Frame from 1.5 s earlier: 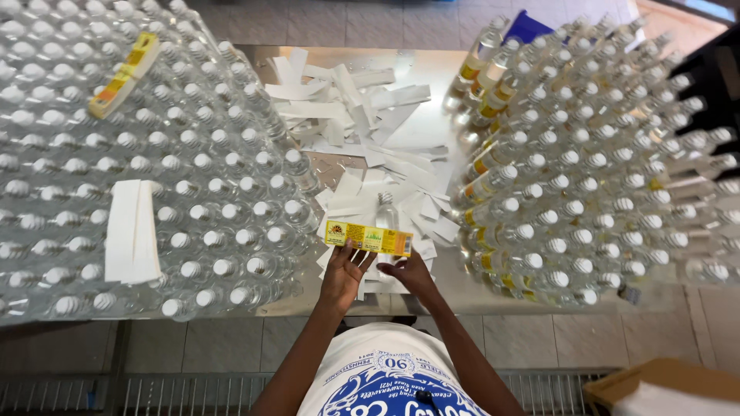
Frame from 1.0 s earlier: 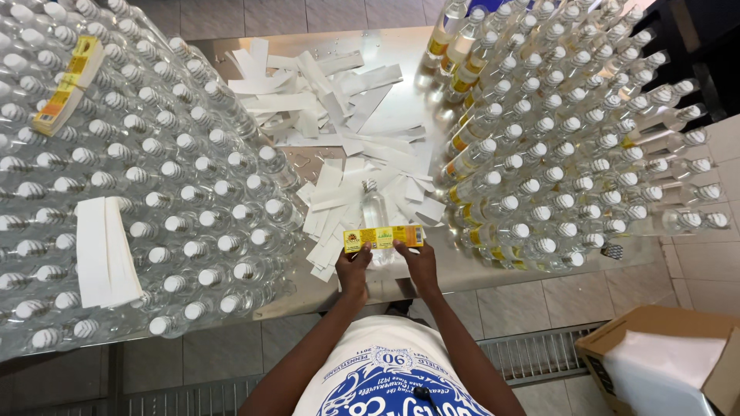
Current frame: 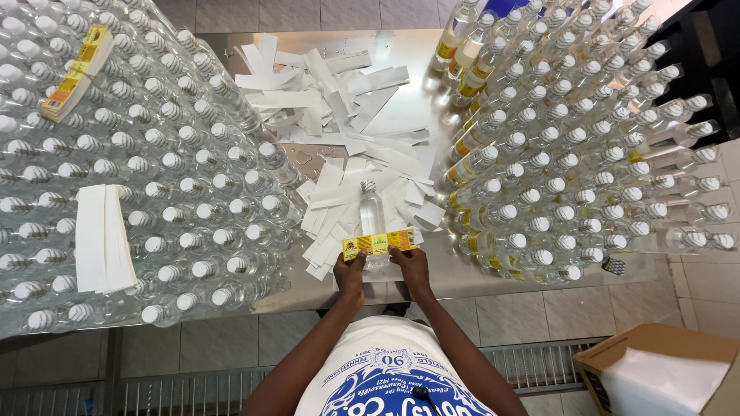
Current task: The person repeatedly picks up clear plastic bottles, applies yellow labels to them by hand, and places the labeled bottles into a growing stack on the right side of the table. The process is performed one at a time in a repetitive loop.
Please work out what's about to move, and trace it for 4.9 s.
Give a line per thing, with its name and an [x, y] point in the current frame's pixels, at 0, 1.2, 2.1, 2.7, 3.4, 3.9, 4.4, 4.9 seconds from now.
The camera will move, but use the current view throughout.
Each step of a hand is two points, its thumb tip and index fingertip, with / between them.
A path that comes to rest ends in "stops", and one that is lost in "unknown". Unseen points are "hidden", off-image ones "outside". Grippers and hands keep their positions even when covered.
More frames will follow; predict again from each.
clear plastic bottle with white cap: [372, 224] [369, 197] [425, 248] [498, 283] [484, 270] stops
yellow printed label: [380, 243] [365, 229] [410, 258] [477, 276] [474, 266] stops
pile of white backing strips: [353, 171] [353, 171] [353, 171] [353, 171] [349, 173] [333, 165] [331, 165] [326, 164]
left hand: [370, 246]/[362, 252] [368, 233]/[359, 228] [412, 277]/[402, 237] [399, 302]/[400, 262] [291, 279]/[300, 266] [219, 298]/[230, 285] [218, 298]/[231, 287] [202, 292]/[202, 275]
right hand: [384, 241]/[390, 246] [367, 247]/[392, 217] [392, 273]/[425, 243] [471, 280]/[504, 278] [379, 235]/[408, 203] [334, 192]/[357, 171] [369, 153]/[395, 124] [338, 155]/[352, 126]

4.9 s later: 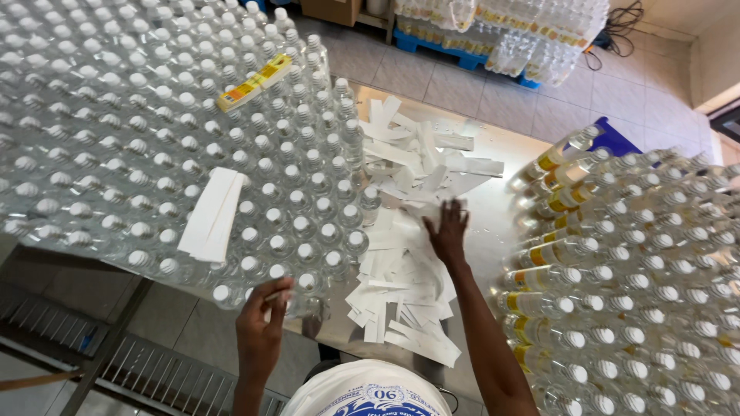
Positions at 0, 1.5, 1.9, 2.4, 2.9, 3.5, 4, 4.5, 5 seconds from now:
clear plastic bottle with white cap: [354, 248] [416, 282] [417, 270] [514, 305] stops
label strip with white backing: [213, 215] [198, 202] [270, 201] [452, 297] [457, 298] [447, 321] [435, 322] [450, 297] [450, 306]
left hand: [284, 296]/[288, 281] [176, 220]/[167, 218] [263, 244]/[249, 230] [420, 279]/[415, 270] [448, 290]/[451, 281] [442, 293]/[446, 282] [446, 311]/[438, 275] [436, 298]/[431, 282] [448, 301]/[447, 290]
right hand: [424, 218]/[445, 198] [405, 288]/[435, 279] [402, 278]/[425, 277] [469, 318]/[492, 307] [456, 300]/[462, 282] [451, 304]/[462, 285] [474, 304]/[470, 298] [452, 317]/[469, 300] [446, 314]/[455, 293]

